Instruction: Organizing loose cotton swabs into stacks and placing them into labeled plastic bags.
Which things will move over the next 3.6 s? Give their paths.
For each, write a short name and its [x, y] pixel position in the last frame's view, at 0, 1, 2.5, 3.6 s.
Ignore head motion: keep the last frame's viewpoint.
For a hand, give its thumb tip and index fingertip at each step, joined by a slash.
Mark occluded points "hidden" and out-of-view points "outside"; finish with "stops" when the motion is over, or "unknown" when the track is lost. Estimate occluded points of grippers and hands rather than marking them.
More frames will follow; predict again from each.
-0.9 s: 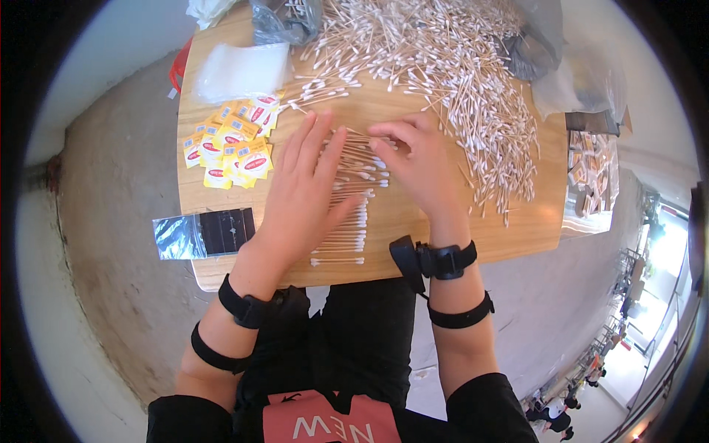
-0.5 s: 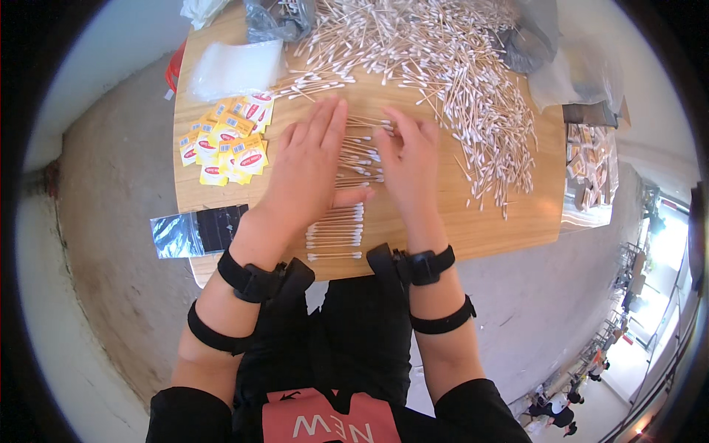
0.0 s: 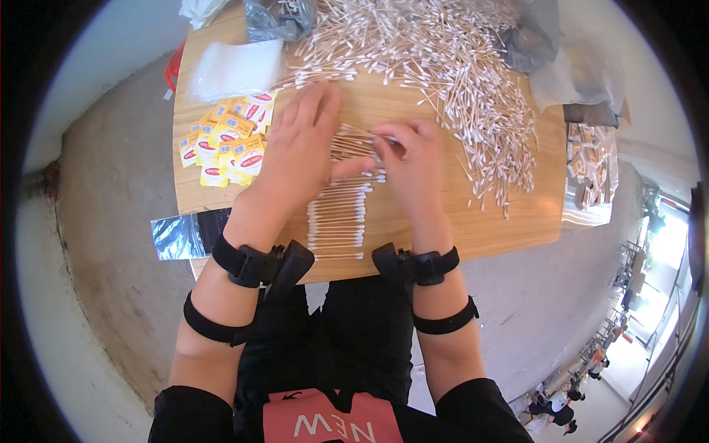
left hand: [361, 160]/[332, 94] [373, 226]/[354, 128] [369, 203]/[347, 114] [356, 217]/[323, 126]

